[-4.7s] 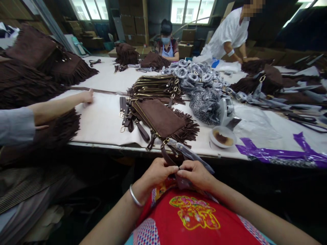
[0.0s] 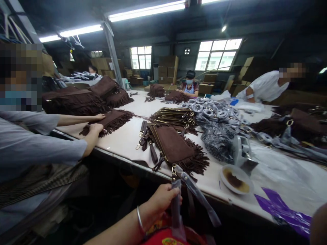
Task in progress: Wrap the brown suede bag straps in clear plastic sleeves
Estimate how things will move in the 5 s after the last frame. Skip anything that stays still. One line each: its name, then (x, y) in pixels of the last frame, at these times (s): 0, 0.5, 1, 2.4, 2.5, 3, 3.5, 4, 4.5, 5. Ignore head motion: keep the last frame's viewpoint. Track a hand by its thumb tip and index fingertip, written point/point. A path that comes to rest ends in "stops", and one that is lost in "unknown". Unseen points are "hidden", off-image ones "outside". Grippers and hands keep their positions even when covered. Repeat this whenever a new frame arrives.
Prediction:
brown wrist strap: (176, 204) (176, 201) (174, 200) (171, 195) (171, 195) (173, 195) (181, 190) (177, 197) (171, 202) (167, 182)
clear plastic sleeve: (177, 212) (176, 206) (174, 206) (171, 200) (170, 201) (174, 199) (183, 195) (177, 204) (171, 207) (167, 181)
left hand: (181, 189)/(179, 194) (181, 188)/(180, 193) (179, 183)/(179, 188) (171, 170)/(174, 172) (172, 169)/(173, 172) (171, 170)/(171, 172) (174, 171)/(174, 170) (173, 170)/(174, 172) (176, 179)/(175, 185) (169, 183)/(170, 184)

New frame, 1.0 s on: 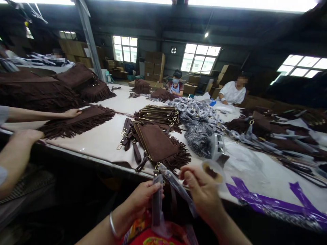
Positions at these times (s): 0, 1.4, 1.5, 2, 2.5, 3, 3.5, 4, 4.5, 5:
brown wrist strap: (157, 201) (155, 196) (155, 196) (157, 195) (165, 189) (160, 197) (154, 203) (151, 183) (151, 189) (147, 199)
clear plastic sleeve: (157, 208) (154, 202) (154, 202) (157, 199) (166, 194) (160, 204) (154, 208) (151, 182) (151, 189) (146, 202)
left hand: (162, 183)/(162, 188) (155, 170)/(158, 172) (156, 169)/(157, 172) (155, 170)/(156, 172) (158, 170)/(158, 170) (157, 170)/(158, 172) (160, 179)/(159, 185) (153, 183)/(154, 185) (159, 180)/(159, 185) (149, 189)/(152, 206)

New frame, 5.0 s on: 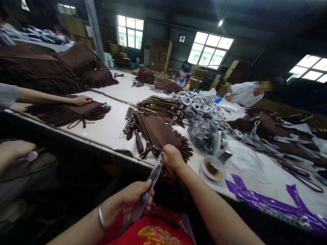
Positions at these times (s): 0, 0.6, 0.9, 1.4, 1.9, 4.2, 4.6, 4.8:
brown wrist strap: (148, 189) (149, 184) (154, 171) (143, 189) (146, 196) hidden (153, 167) (150, 170)
clear plastic sleeve: (147, 191) (148, 187) (155, 168) (142, 191) (146, 199) hidden (154, 165) (152, 167)
piece of clear tape: hidden hidden hidden hidden hidden (228, 155) (226, 160) (172, 167)
left hand: (152, 179)/(153, 195) (160, 171)/(162, 170) (164, 164)/(161, 170) (152, 165)/(154, 169) (154, 167)/(156, 168) unknown
right hand: (163, 153)/(164, 154) (162, 155)/(163, 156) (163, 154)/(164, 154) (166, 155)/(167, 159) (161, 159)/(159, 163) (232, 154)/(229, 157) (226, 159)/(224, 162) (178, 167)/(175, 172)

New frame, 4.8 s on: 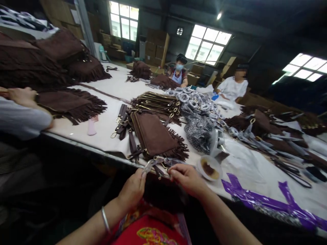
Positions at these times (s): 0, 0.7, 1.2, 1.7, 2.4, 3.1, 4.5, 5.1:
brown wrist strap: (144, 173) (143, 178) (144, 180) (139, 198) (159, 193) (157, 194) (153, 186) (156, 202)
clear plastic sleeve: (146, 170) (144, 174) (145, 175) (138, 202) (158, 199) (156, 200) (153, 181) (156, 202)
piece of clear tape: (168, 171) (147, 168) (147, 173) hidden hidden hidden hidden hidden
left hand: (145, 174)/(147, 177) (142, 180)/(144, 169) (146, 173)/(146, 180) (147, 178)/(145, 184) (151, 176)/(155, 181) (152, 177)/(154, 180) (150, 190)/(156, 186) (153, 168)/(156, 176)
right hand: (174, 171)/(171, 176) (146, 168)/(147, 177) (151, 175)/(149, 174) (149, 178)/(149, 175) (160, 171)/(158, 183) (156, 175)/(156, 184) (156, 186)/(157, 188) (153, 181)/(150, 187)

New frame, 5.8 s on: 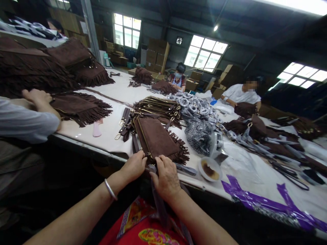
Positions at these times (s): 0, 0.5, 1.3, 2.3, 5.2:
brown wrist strap: (157, 194) (160, 188) (159, 192) (158, 177) hidden
clear plastic sleeve: (158, 197) (160, 191) (159, 196) (158, 175) hidden
brown wrist strap: hidden hidden (191, 171) (164, 195) hidden
left hand: (147, 157)/(147, 161) (154, 153)/(151, 156) (157, 175)/(155, 177) (172, 179)/(172, 186) unknown
right hand: (153, 172)/(156, 158) (161, 160)/(161, 151) (193, 166)/(192, 172) (167, 169)/(169, 172) (203, 139)/(203, 141)

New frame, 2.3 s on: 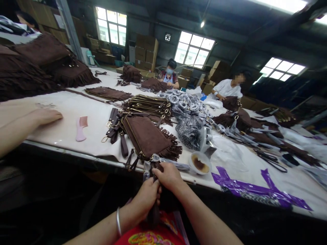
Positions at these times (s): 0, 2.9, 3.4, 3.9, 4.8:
brown wrist strap: (147, 177) hidden (146, 171) (149, 206) hidden
clear plastic sleeve: (147, 175) hidden (146, 169) (150, 208) hidden
brown wrist strap: (155, 194) hidden (153, 186) (142, 196) (148, 185)
clear plastic sleeve: hidden hidden hidden (180, 169) (160, 173)
right hand: (156, 168)/(159, 171) (193, 135)/(193, 137) (193, 140)/(190, 139) (179, 168)/(176, 171) (159, 170)/(157, 173)

